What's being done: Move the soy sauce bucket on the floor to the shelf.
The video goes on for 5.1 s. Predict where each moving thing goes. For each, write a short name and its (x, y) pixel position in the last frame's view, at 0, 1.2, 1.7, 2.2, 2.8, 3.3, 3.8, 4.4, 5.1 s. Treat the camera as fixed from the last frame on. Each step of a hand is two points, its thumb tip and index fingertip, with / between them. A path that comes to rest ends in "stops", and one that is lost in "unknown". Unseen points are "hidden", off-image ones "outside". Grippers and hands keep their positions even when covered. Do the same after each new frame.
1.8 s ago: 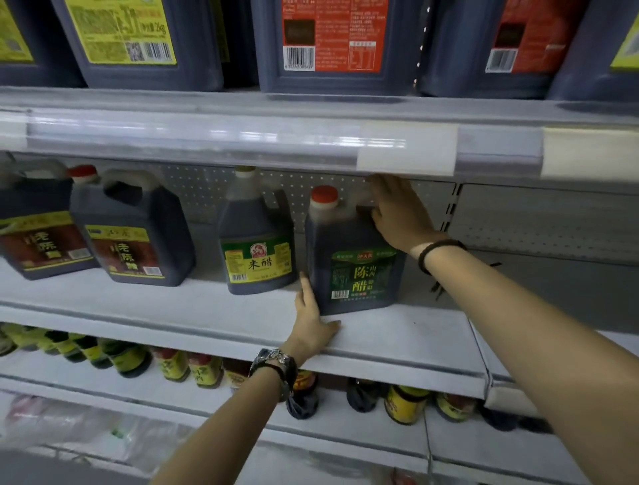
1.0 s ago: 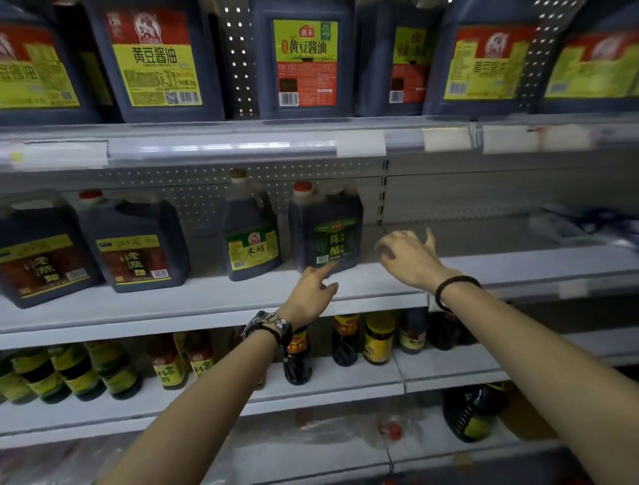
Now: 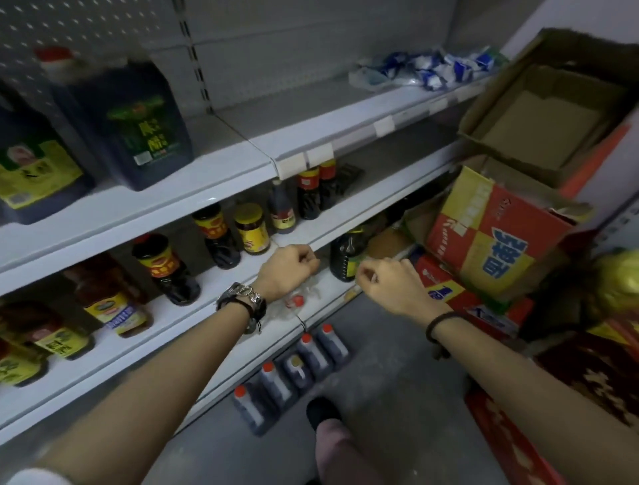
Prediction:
red-capped jug with red and yellow label: (335, 344) (335, 344) (332, 342) (333, 340) (340, 317) (342, 302) (352, 256) (355, 175) (289, 122)
left hand: (319, 260)/(312, 272) (322, 319)/(319, 322) (321, 328)/(317, 332) (317, 324)/(316, 332) (313, 315)/(325, 321) (319, 306)/(331, 310) (319, 265)/(336, 270) (309, 201)/(333, 212) (234, 160)/(270, 176)
right hand: (358, 270)/(358, 279) (343, 335)/(344, 337) (330, 344)/(333, 346) (333, 332)/(336, 338) (335, 306)/(343, 304) (338, 291)/(341, 288) (349, 235)/(359, 234) (351, 123)/(366, 119) (273, 30)/(287, 23)

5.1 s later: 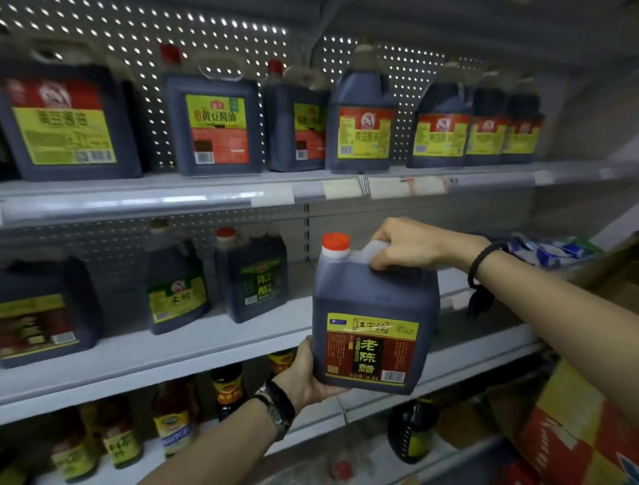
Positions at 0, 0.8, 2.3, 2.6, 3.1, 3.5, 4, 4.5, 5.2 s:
red-capped jug with red and yellow label: (374, 320) (400, 299) (325, 267) (324, 266) (322, 263) (321, 260) stops
left hand: (322, 331)/(349, 354) (360, 315)/(386, 327) (327, 272)/(307, 271) unknown
right hand: (375, 263)/(386, 263) (409, 250)/(417, 252) unknown

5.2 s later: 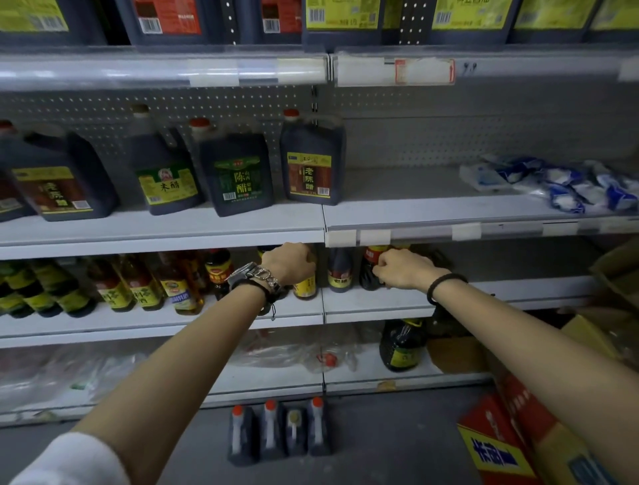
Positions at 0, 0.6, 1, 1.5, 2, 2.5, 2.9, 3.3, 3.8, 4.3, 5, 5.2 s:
red-capped jug with red and yellow label: (318, 427) (318, 427) (318, 427) (318, 427) (318, 427) (318, 427) (315, 423) (319, 439) outside (330, 461) (322, 443) (319, 436)
left hand: (311, 258)/(303, 259) (242, 288)/(239, 287) (266, 324)/(263, 322) (278, 373)/(274, 370) (277, 406)/(276, 404) (299, 420)/(297, 421) (301, 418)/(299, 418) (299, 413)/(297, 401) (318, 462)/(324, 428) (305, 475)/(324, 442) (298, 463)/(311, 444) (294, 455)/(306, 441)
right hand: (373, 265)/(382, 279) (298, 331)/(307, 345) (306, 366)/(317, 378) (323, 425)/(324, 438) (304, 430)/(307, 438) (311, 437)/(315, 441) (306, 429)/(318, 419) (318, 434)/(321, 441) (339, 473)/outside (330, 452)/(333, 463) (316, 436)/(321, 444) (314, 426)/(321, 435)

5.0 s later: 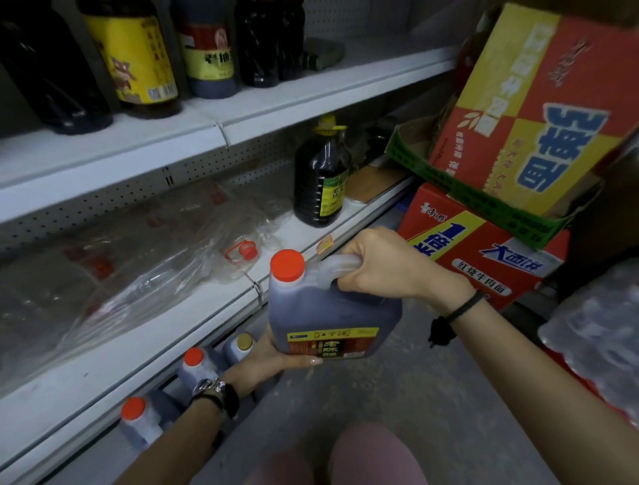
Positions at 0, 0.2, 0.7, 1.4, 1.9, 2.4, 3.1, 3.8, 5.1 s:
red-capped jug with red and yellow label: (332, 310) (347, 275) hidden hidden hidden hidden outside outside outside
left hand: (314, 365)/(310, 333) (321, 343)/(321, 314) unknown
right hand: (343, 280)/(366, 278) (363, 228)/(397, 222) unknown

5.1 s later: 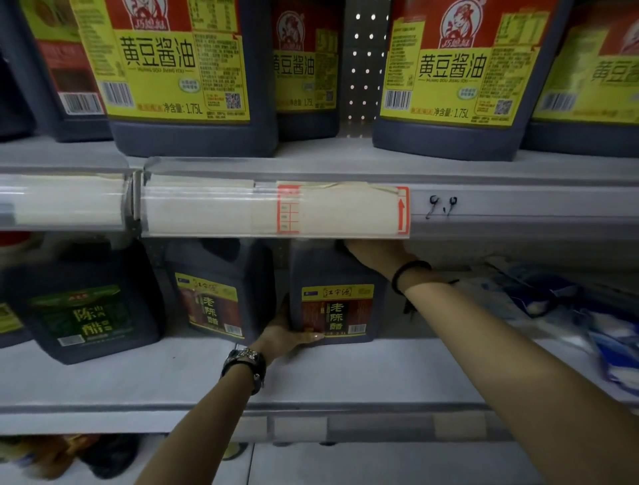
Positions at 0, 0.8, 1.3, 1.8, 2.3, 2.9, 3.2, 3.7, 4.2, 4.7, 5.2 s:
left hand: (323, 338)/(303, 298) (345, 382)/(302, 332) outside/(278, 425) outside outside outside outside outside outside outside outside
right hand: (340, 233)/(336, 236) (384, 383)/(384, 342) outside outside outside outside outside outside outside outside outside

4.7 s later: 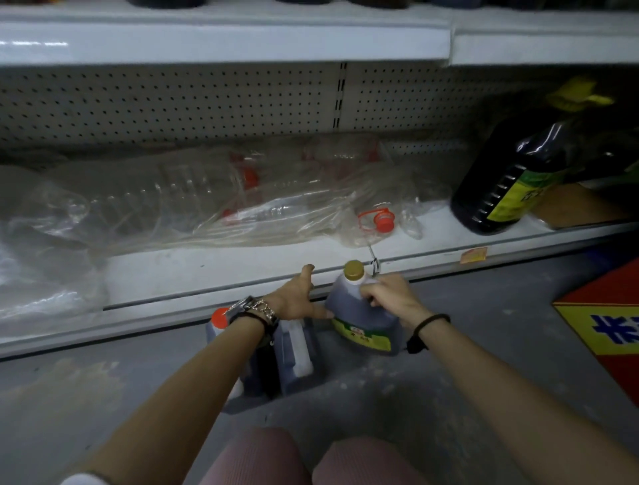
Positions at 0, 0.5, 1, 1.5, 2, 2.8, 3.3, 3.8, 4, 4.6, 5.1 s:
gold-capped jug with green and yellow label: (363, 313) (364, 239) (414, 158) outside hidden hidden hidden hidden hidden hidden hidden
left hand: (332, 315)/(313, 267) (353, 288)/(355, 258) (394, 215)/(377, 182) unknown
right hand: (360, 291)/(368, 298) (382, 195)/(401, 197) (476, 42)/(528, 28) unknown

